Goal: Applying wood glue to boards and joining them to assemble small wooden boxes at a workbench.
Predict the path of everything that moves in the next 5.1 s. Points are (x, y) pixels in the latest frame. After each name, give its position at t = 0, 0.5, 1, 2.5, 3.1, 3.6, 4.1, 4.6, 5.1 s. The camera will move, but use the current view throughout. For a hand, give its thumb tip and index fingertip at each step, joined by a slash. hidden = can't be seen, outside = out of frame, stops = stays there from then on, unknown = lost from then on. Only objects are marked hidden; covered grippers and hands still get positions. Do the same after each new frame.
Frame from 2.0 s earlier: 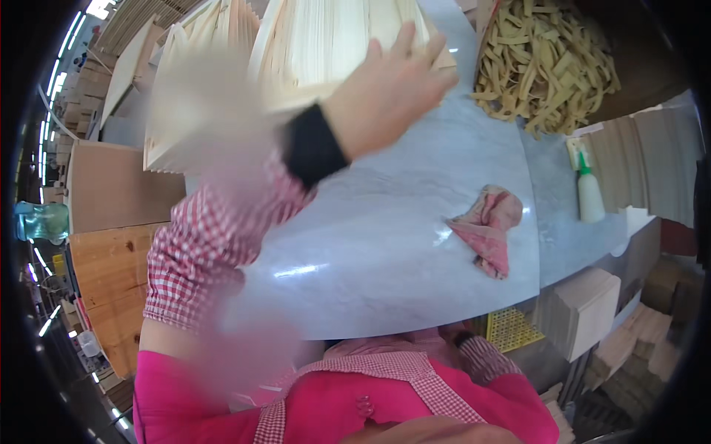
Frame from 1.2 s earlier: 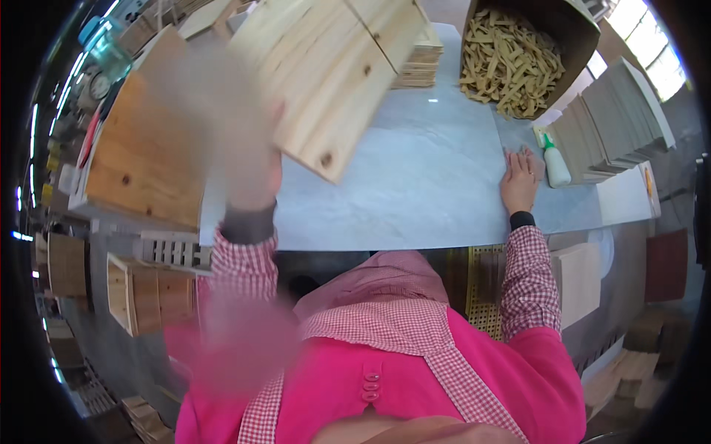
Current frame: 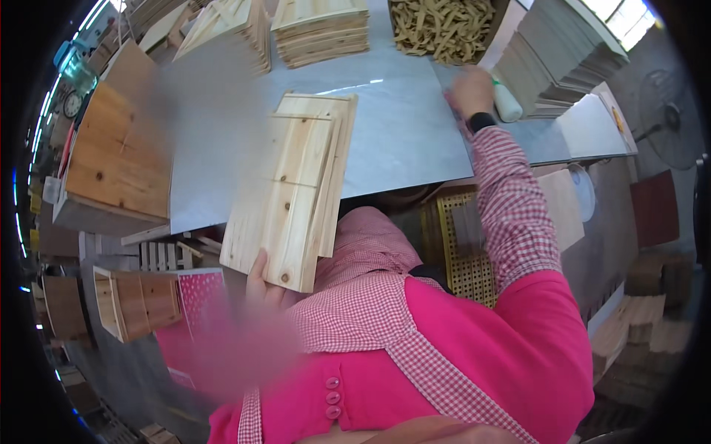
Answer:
white glue bottle with green nozzle: (505, 101) (506, 95) (388, 76) (302, 99) (321, 132) (286, 165) (384, 148) (385, 112) (366, 188)
pale grooved pine panel: (331, 172) (335, 166) (333, 167) (333, 183) (331, 191) (330, 208) (329, 192) (334, 184) (327, 181)
left hand: (261, 251)/(275, 243) (267, 244)/(278, 233) (270, 245)/(273, 234) (271, 244)/(273, 234) (271, 242)/(275, 230) (270, 241)/(275, 229) (267, 242)/(271, 229) (261, 243)/(268, 233) (258, 233)/(263, 218)
right hand: (453, 84)/(461, 77) (500, 100)/(519, 103) (392, 69)/(408, 69) (304, 99)/(318, 77) (329, 129)/(343, 108) (294, 165)/(296, 135) (394, 144)/(403, 133) (392, 107)/(402, 106) (376, 176)/(383, 163)

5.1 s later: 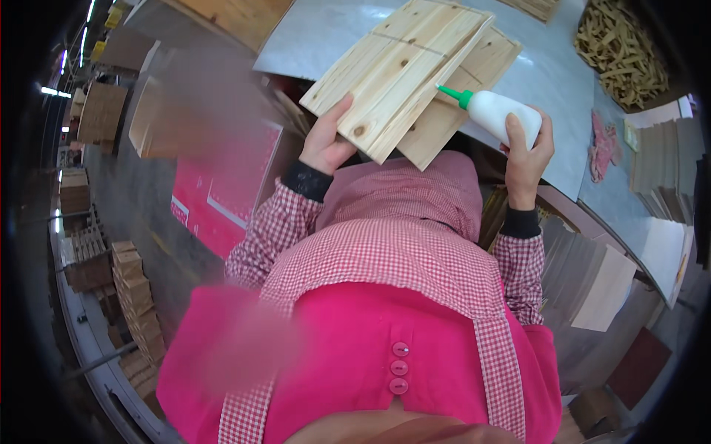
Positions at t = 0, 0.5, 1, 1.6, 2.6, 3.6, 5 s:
white glue bottle with green nozzle: (501, 117) (467, 132) (501, 90) (582, 68) (476, 46) (536, 106) (504, 138)
knotty grooved pine panel: (394, 72) (383, 59) (391, 62) (410, 35) outside stops
pale grooved pine panel: (455, 105) (455, 105) (455, 105) (455, 105) (455, 105) (429, 68) (426, 55)
left hand: (350, 97)/(362, 90) (348, 82)/(356, 75) (344, 88)/(357, 78) (339, 77)/(354, 71) (324, 50)/(331, 51) (394, 95)/(408, 98) (389, 71)/(405, 71)
right hand: (513, 115)/(522, 111) (474, 140)/(494, 121) (500, 97)/(530, 79) (598, 80)/(598, 82) (483, 46)/(499, 42) (544, 103)/(555, 101) (516, 135)/(531, 122)

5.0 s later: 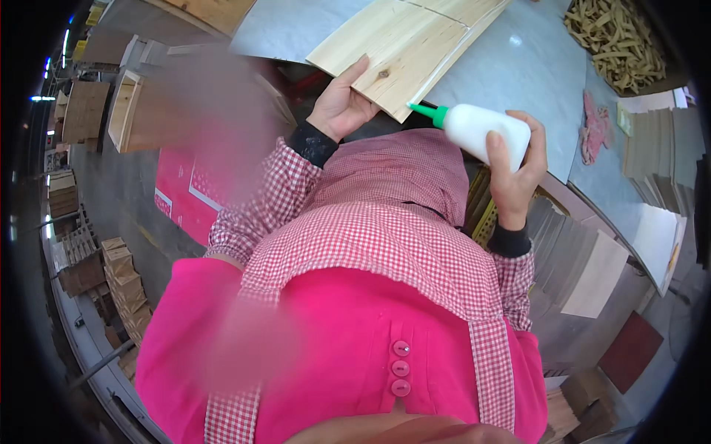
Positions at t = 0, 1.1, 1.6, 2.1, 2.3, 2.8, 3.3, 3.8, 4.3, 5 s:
white glue bottle with green nozzle: (483, 132) (548, 34) (562, 78) (561, 89) (565, 94) (572, 89) (599, 103) (583, 90) (549, 36) (527, 30)
pale grooved pine panel: (405, 39) (406, 43) (336, 40) (326, 34) stops
wide grooved pine panel: hidden hidden hidden hidden hidden outside outside (473, 94) (464, 94) (444, 92)
left hand: (364, 59)/(382, 57) (360, 67)/(375, 65) (301, 82)/(317, 90) outside outside outside outside (430, 115)/(438, 107) (405, 129)/(417, 136) (393, 137)/(395, 134)
right hand: (496, 130)/(514, 115) (552, 30)/(569, 38) (583, 94)/(574, 86) (584, 103)/(572, 89) (587, 108)/(575, 93) (596, 107)/(579, 89) (617, 133)/(599, 106) (567, 94)/(590, 104) (566, 34)/(564, 36) (535, 25)/(545, 27)

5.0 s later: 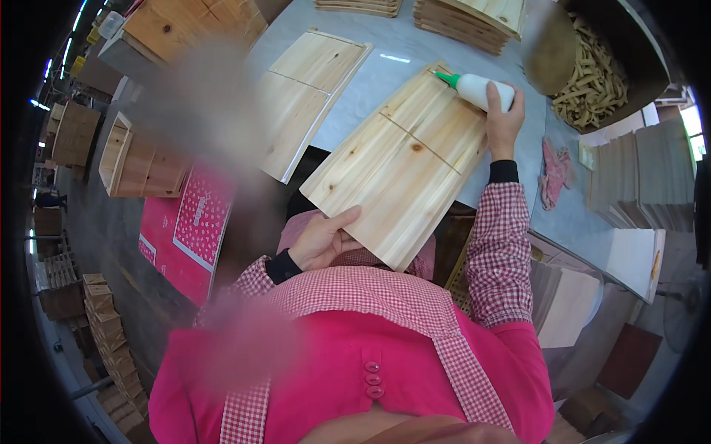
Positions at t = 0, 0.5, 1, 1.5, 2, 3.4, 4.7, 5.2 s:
white glue bottle with green nozzle: (483, 92) (490, 92) (531, 135) (451, 116) (518, 178) (534, 150) (512, 163) (515, 109)
wide grooved pine panel: (402, 164) (402, 169) (404, 160) (402, 161) (406, 153) (398, 136) outside outside
left hand: (356, 210)/(359, 204) (357, 209)/(362, 204) (365, 198)/(371, 195) (375, 192)/(382, 189) (378, 189)/(387, 189) (337, 176)/(358, 162) outside (339, 43)/(353, 48)
right hand: (490, 86)/(502, 85) (491, 90)/(507, 79) (530, 130)/(546, 125) (453, 113)/(472, 98) (523, 178)/(540, 168) (551, 147)/(553, 142) (534, 180)/(535, 157) (521, 108)/(535, 106)

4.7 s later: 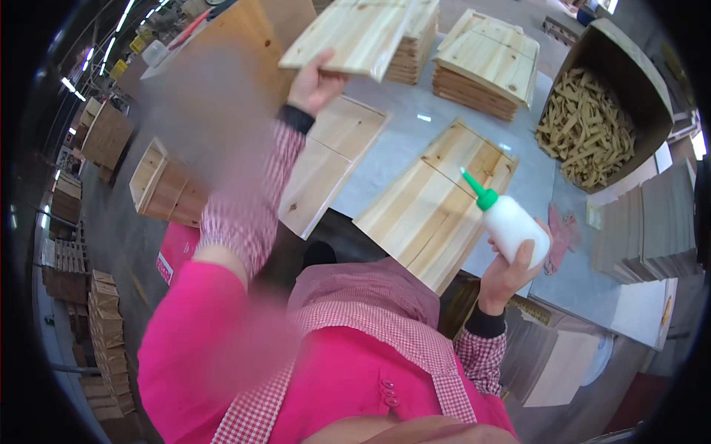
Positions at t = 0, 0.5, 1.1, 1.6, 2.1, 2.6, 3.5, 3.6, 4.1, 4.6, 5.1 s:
white glue bottle with green nozzle: (512, 226) (521, 172) (518, 148) (488, 175) (494, 194) (547, 222) (527, 235) (517, 259) (498, 285) (592, 246) (591, 245)
wide grooved pine panel: (353, 31) (364, 48) stops
striped cross-braced pine panel: (439, 205) (439, 205) (435, 202) (433, 204) (431, 203) (437, 199) (438, 187) (436, 185) (434, 185) (431, 181) (398, 180)
left hand: (332, 52)/(338, 46) (362, 110)/(374, 116) (381, 239)/(397, 245) (397, 232)/(412, 235) (406, 238)/(418, 238) (397, 231)/(414, 231) (395, 217)/(413, 218) (396, 213)/(414, 213) (398, 210)/(417, 209) (382, 221)/(402, 220) (345, 236)/(370, 230)
right hand: (531, 241)/(535, 219) (527, 170)/(541, 167) (519, 146)/(535, 135) (494, 171)/(511, 163) (495, 194)/(512, 180) (558, 223)/(563, 219) (539, 232)/(547, 226) (529, 256)/(539, 247) (511, 283)/(526, 270) (589, 246)/(597, 257) (557, 236)/(570, 233)

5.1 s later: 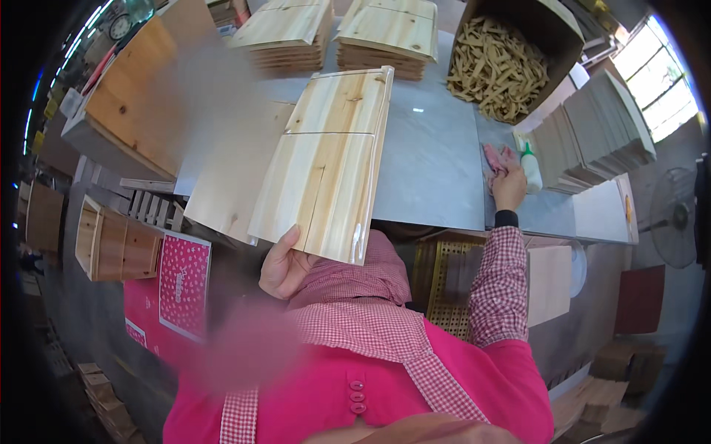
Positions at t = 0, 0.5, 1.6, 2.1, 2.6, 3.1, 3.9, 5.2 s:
knotty grooved pine panel: (389, 24) (389, 24) (371, 169) (372, 169) stops
striped cross-braced pine panel: (328, 161) (260, 126) (262, 146) (302, 137) (304, 123) (329, 118) (315, 134) (310, 136)
thin plywood square: (550, 283) (550, 283) (550, 283) (550, 283) (550, 283) (550, 283) (491, 160) (382, 74)
left hand: (293, 229)/(315, 216) (238, 220)/(255, 194) (260, 222)/(253, 199) (304, 195)/(301, 200) (304, 204)/(300, 201) (305, 193)/(304, 184) (317, 201)/(315, 205) (314, 210)/(306, 191)
right hand: (495, 173)/(506, 166) (410, 71)/(421, 46) (385, 226)/(363, 194) (376, 227)/(358, 195) (442, 165)/(448, 151) (497, 192)/(516, 187) (529, 168)/(525, 157) (386, 62)/(394, 51)

